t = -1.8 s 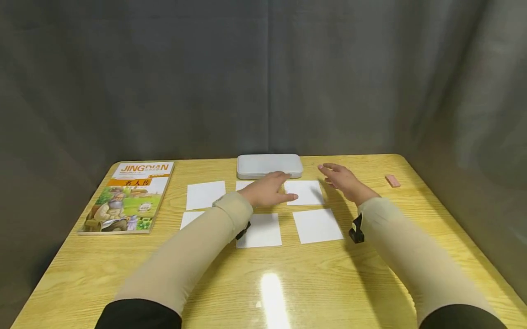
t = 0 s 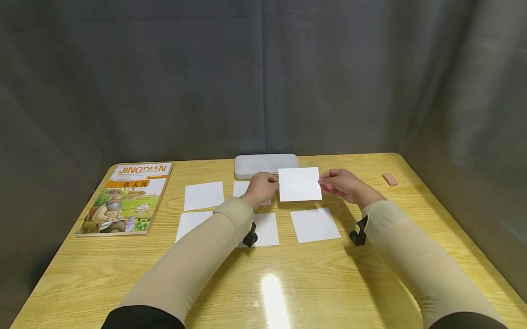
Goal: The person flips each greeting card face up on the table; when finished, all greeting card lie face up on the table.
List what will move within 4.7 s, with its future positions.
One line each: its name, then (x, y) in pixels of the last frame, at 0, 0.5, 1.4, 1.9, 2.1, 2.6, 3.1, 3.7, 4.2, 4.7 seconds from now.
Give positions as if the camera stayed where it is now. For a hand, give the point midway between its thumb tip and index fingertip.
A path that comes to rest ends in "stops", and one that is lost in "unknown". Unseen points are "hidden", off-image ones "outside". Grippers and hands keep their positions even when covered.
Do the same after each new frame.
white greeting card with red calligraphy: (300, 184) (300, 183) (296, 196) (293, 195) (289, 178) (291, 172) (301, 190) (296, 193) (287, 197) (287, 197)
left hand: (279, 182) (279, 182) (281, 184) (280, 184) (275, 177) (277, 180) (288, 198) (287, 210) (259, 187) (252, 203)
right hand: (316, 180) (316, 183) (310, 186) (305, 183) (306, 185) (309, 176) (316, 181) (311, 187) (285, 176) (268, 185)

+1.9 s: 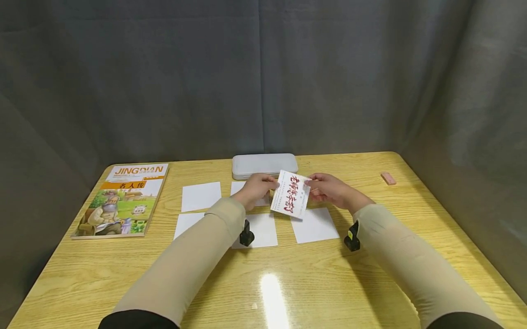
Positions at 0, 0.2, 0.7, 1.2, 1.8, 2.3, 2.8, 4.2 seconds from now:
white greeting card with red calligraphy: (291, 195) (287, 177) (288, 171) (298, 189) (294, 193) (280, 198) stops
white greeting card with four red characters: (245, 192) (245, 192) (245, 192) (245, 192) (245, 192) (245, 192) (245, 192) (246, 180)
left hand: (279, 184) (274, 177) (276, 180) (286, 198) (286, 210) (257, 188) (250, 204) (233, 177)
right hand: (303, 183) (304, 185) (308, 176) (314, 181) (309, 187) (284, 176) (266, 185) (269, 177)

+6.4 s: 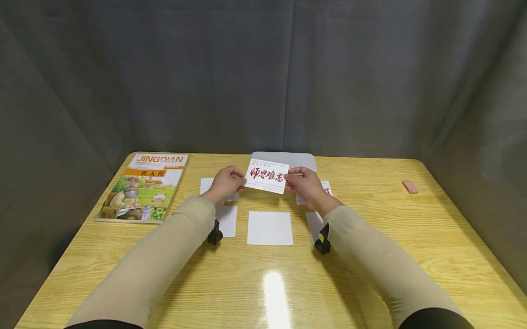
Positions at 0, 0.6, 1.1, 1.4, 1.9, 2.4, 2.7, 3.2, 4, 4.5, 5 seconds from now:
white greeting card with four red characters: (267, 175) (268, 192) (267, 193) (262, 195) stops
white greeting card with red calligraphy: (211, 187) (211, 187) (211, 187) (211, 187) (211, 187) (219, 189) (219, 188) (220, 179) (229, 177) (229, 183) (227, 202)
left hand: (248, 178) (264, 200) (264, 205) (253, 184) (226, 192) (226, 197) (226, 194) (214, 177) (214, 171) (215, 171) (229, 179)
right hand: (285, 175) (285, 185) (284, 181) (278, 173) (247, 174) (238, 182) (240, 177) (243, 175) (251, 172) (250, 177) (241, 182)

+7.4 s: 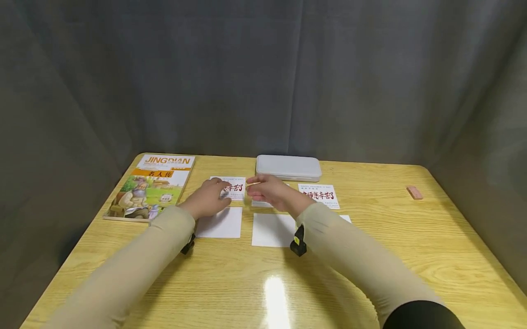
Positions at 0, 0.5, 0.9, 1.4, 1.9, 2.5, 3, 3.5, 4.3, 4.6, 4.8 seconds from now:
greeting card with plum blossoms: (220, 223) (220, 223) (222, 221) (225, 216) (231, 202) (232, 197) (236, 207) (236, 217) (225, 212) (224, 218) (223, 219)
left hand: (234, 191) (229, 220) (228, 223) (224, 207) (216, 195) (217, 194) (222, 192) (227, 192) (220, 201) (234, 220) (233, 223)
right hand: (250, 186) (247, 210) (244, 207) (247, 207) (254, 197) (257, 193) (256, 197) (249, 198) (245, 210) (243, 215) (243, 216)

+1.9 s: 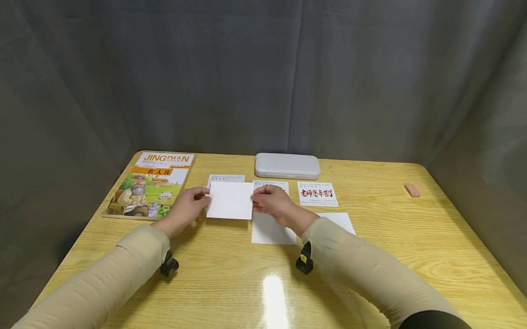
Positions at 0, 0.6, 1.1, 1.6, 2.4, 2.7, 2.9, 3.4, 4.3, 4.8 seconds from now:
greeting card with plum blossoms: (231, 200) (232, 195) (236, 204) (236, 214) (225, 209) (224, 215) stops
white greeting card with five red characters: (273, 229) (273, 229) (273, 229) (273, 229) (273, 229) (273, 229) (273, 229) (273, 229) (283, 223) (284, 220)
left hand: (215, 193) (216, 192) (221, 190) (227, 190) (219, 199) (234, 218) (232, 220) (231, 224) (274, 236) (273, 221)
right hand: (254, 195) (256, 191) (255, 195) (248, 196) (244, 208) (242, 213) (242, 214) (270, 204) (296, 217) (294, 216)

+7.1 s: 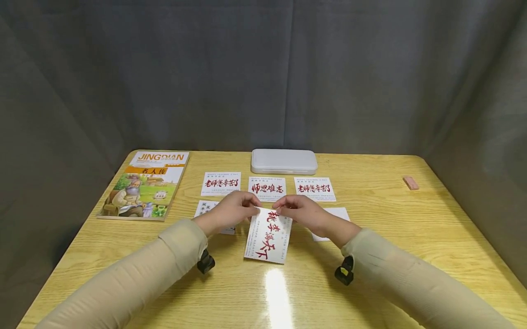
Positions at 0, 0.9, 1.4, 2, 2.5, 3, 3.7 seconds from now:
white greeting card with five red characters: (268, 235) (269, 204) (271, 218) stops
plain white greeting card: (333, 219) (333, 219) (333, 219) (333, 219) (333, 219) (333, 219) (343, 226)
left hand: (261, 207) (249, 206) (271, 224) (267, 235) (296, 222) (326, 243) (326, 239)
right hand: (276, 208) (292, 202) (290, 213) (302, 208) (352, 211) (348, 215) (346, 216)

